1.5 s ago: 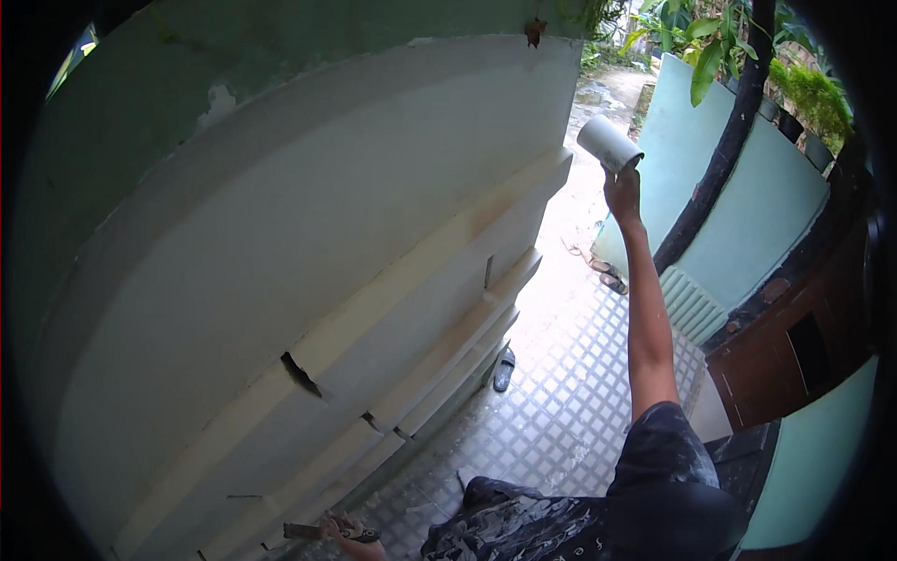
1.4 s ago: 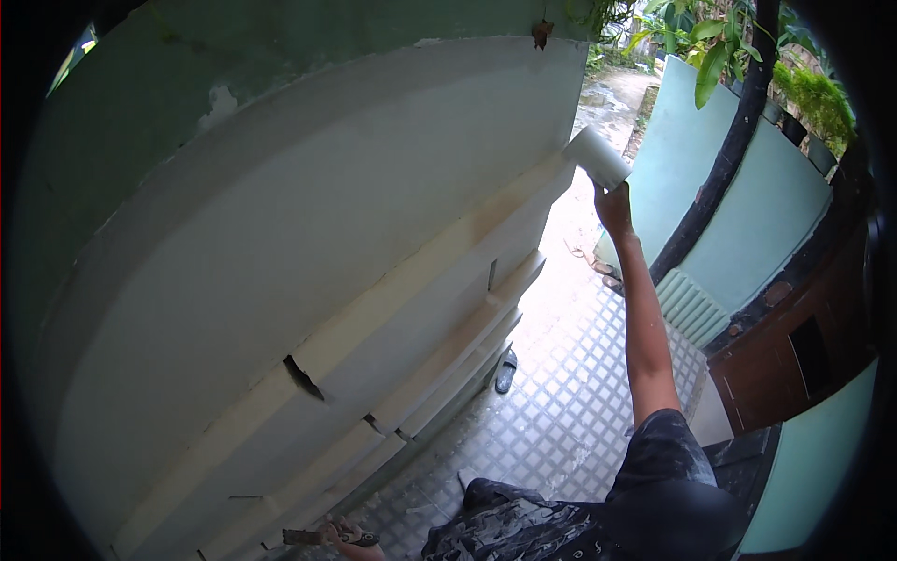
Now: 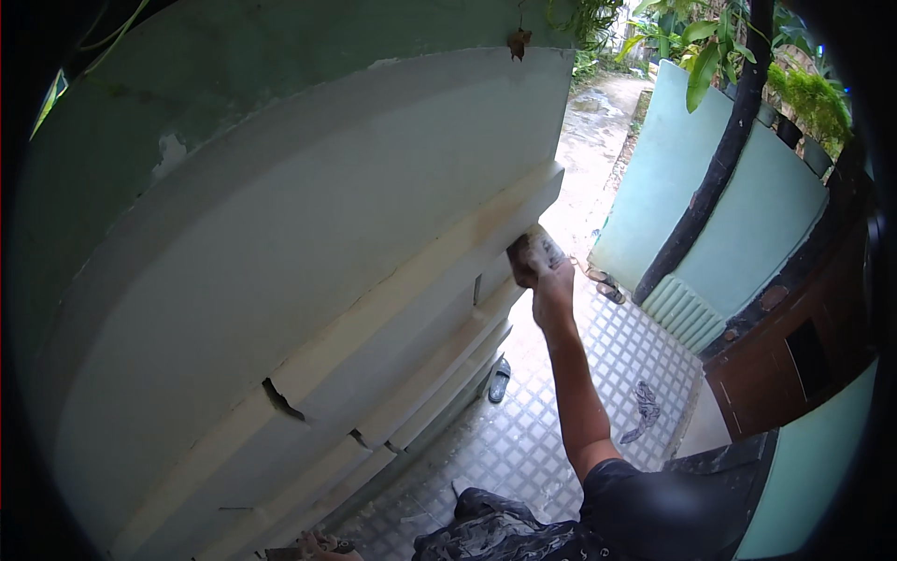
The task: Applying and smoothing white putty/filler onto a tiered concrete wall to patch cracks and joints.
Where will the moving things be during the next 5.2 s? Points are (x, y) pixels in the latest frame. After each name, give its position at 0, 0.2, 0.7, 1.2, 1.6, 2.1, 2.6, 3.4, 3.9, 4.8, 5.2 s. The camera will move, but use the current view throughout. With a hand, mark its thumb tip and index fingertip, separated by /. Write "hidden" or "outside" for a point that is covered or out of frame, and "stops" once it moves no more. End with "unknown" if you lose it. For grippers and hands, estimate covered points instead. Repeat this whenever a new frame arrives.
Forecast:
rolled white sandpaper: (534, 255) (491, 301) (421, 389) (371, 445) (321, 487) (412, 404) (537, 244) (365, 425) (157, 520) hidden hidden
putty knife: (306, 551) (308, 547) outside outside outside outside outside outside outside outside outside
left hand: (309, 531)/(315, 542) (318, 532)/(316, 539) outside outside outside outside outside outside outside outside outside
right hand: (529, 254)/(523, 246) (482, 305)/(480, 295) (429, 399)/(422, 375) (375, 465)/(376, 436) (340, 490)/(326, 465) (425, 421)/(418, 389) (525, 253)/(537, 232) (348, 444)/(345, 428) (167, 533)/(159, 526) unknown

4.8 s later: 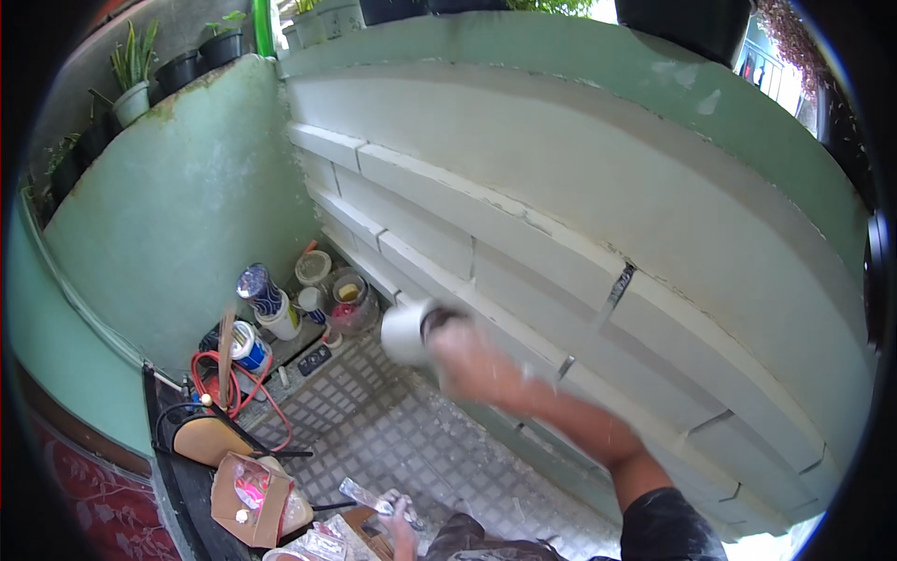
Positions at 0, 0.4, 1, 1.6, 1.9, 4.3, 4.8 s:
rolled white sandpaper: (416, 332) (548, 333) (704, 475) (687, 469) (660, 423) hidden (801, 469)
putty knife: (378, 503) (396, 443) (536, 382) (448, 411) (484, 417) (569, 476) (498, 490)
left hand: (403, 499)/(389, 498) (427, 451)/(411, 431) (563, 397)/(562, 367) (481, 417)/(477, 384) (504, 431)/(507, 404) (579, 487)/(577, 471) (522, 495)/(516, 478)
right hand: (447, 356)/(437, 347) (536, 408)/(540, 378) (685, 474)/(701, 458) (686, 456)/(689, 451) (660, 423)/(663, 414) unknown

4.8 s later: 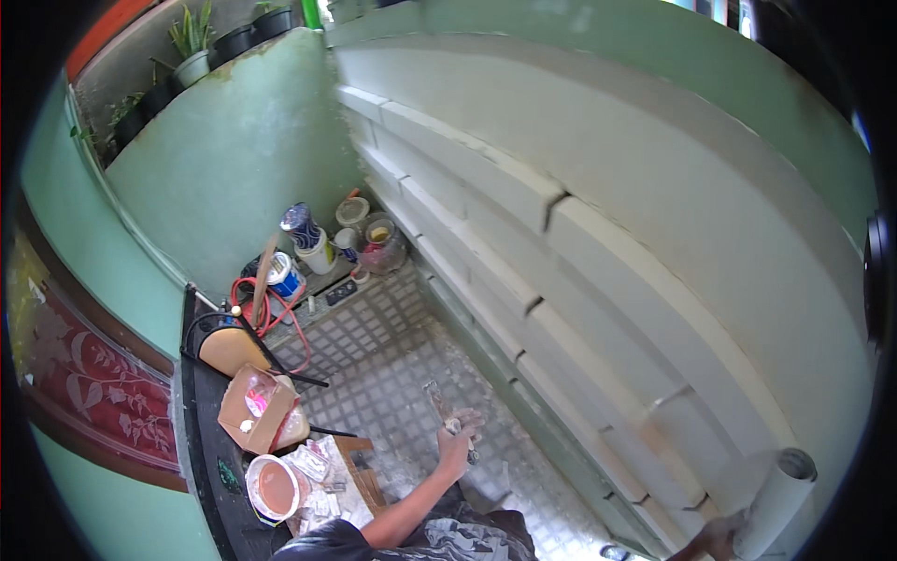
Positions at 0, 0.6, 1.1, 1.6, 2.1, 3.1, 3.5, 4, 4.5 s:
rolled white sandpaper: (775, 502) (499, 270) (503, 244) (517, 276) (454, 215) (392, 155) (405, 173) (435, 179) (523, 268)
putty knife: (448, 419) (311, 410) (293, 358) (326, 278) (337, 252) (332, 247) (343, 242) (356, 248) (356, 246)
left hand: (470, 430)/(470, 412) (334, 411)/(324, 395) (310, 359)/(301, 343) (341, 285)/(340, 272) (346, 263)/(352, 251) (337, 256)/(344, 248) (347, 255)/(355, 246) (360, 262)/(366, 253) (362, 259)/(367, 249)
right hand: (747, 503)/(758, 510) (520, 280)/(522, 263) (494, 253)/(513, 246) (504, 268)/(527, 274) (451, 216)/(469, 215) (390, 156)/(400, 154) (400, 175)/(411, 171) (433, 177)/(444, 173) (516, 264)/(534, 271)

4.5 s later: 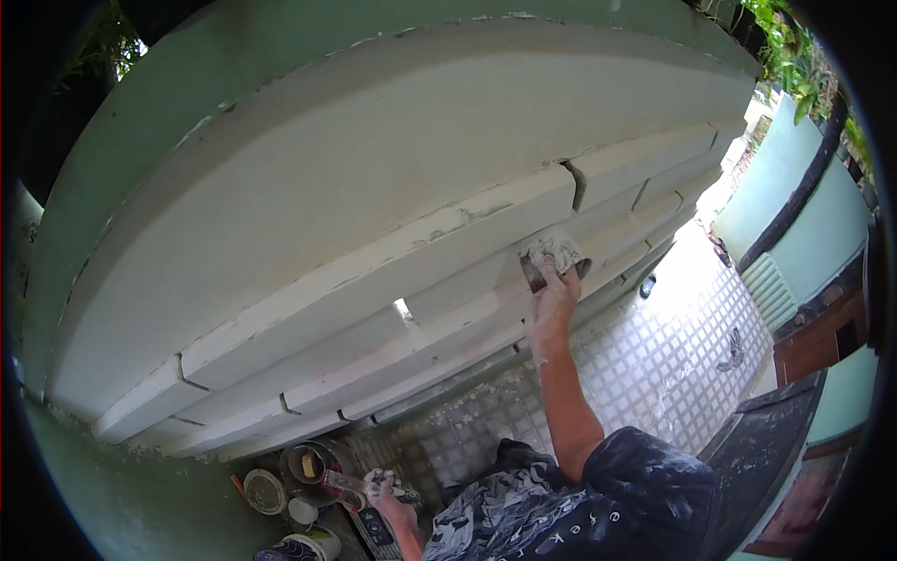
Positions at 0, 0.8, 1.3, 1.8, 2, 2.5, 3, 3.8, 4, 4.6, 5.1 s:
rolled white sandpaper: (552, 257) (514, 317) (212, 393) (158, 474) (147, 449) (151, 413) (254, 379) (517, 416) (532, 422) (584, 369) (567, 355)
putty knife: (367, 488) (365, 494) (344, 542) outside outside outside outside (349, 426) (371, 391) (471, 363) (378, 385)
left hand: (391, 481)/(374, 473) (383, 489)/(368, 480) (370, 542)/(348, 529) outside outside outside outside (340, 439)/(340, 421) (360, 409)/(367, 392) (446, 375)/(452, 362) (376, 409)/(372, 396)
right hand: (551, 261)/(554, 249) (507, 345)/(509, 329) (230, 414)/(201, 382) (172, 473)/(168, 477) (146, 443)/(141, 444) (144, 404)/(140, 405) (251, 384)/(248, 366) (514, 429)/(520, 411) (529, 434)/(533, 418) (581, 382)/(581, 367) (571, 362)/(571, 350)

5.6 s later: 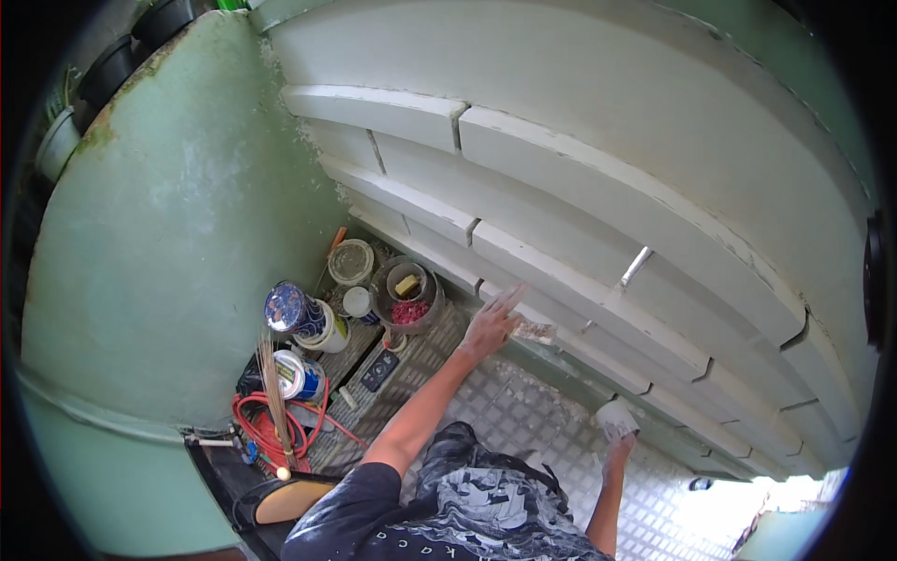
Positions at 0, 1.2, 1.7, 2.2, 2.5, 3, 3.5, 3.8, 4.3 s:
rolled white sandpaper: (617, 419) (584, 468) (648, 410) (700, 414) (705, 432) (739, 453) (755, 465) (768, 467) (772, 473)
putty knife: (521, 330) (455, 266) (537, 319) (620, 404) (602, 416) (609, 419) (617, 441) (632, 445) (639, 460)
left hand: (507, 325)/(515, 320) (474, 269)/(466, 251) (557, 324)/(545, 296) (625, 423)/(635, 398) (610, 426)/(616, 413) (618, 427)/(619, 417) (634, 442)/(628, 423) (644, 444)/(639, 426) (649, 461)/(647, 444)
right hand: (611, 429)/(620, 421) (578, 466)/(585, 461) (650, 420)/(652, 410) (706, 417)/(707, 405) (704, 439)/(707, 428) (743, 460)/(742, 450) (757, 472)/(758, 466) (773, 468)/(773, 461) (772, 478)/(773, 472)

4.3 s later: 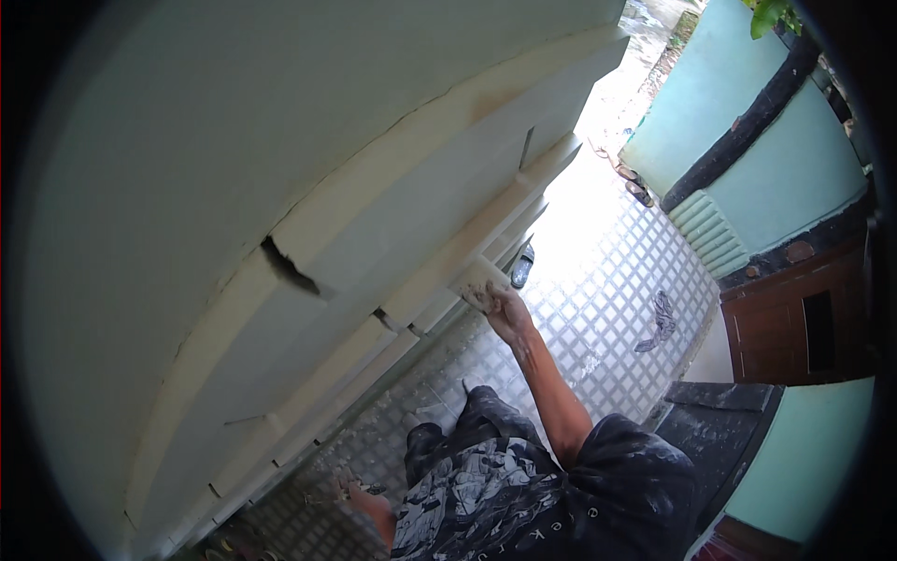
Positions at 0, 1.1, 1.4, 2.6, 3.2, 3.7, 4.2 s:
rolled white sandpaper: (482, 282) (578, 199) (591, 170) (622, 158) (651, 185) (541, 311) (590, 301)
putty knife: (341, 494) (351, 485) (354, 482) (382, 494) (399, 490) (410, 505) (433, 492)
right hand: (490, 285)/(484, 273) (580, 202)/(581, 196) (589, 174)/(590, 173) (612, 185)/(613, 189) (637, 212)/(638, 215) (549, 342)/(552, 346) (594, 303)/(589, 293)

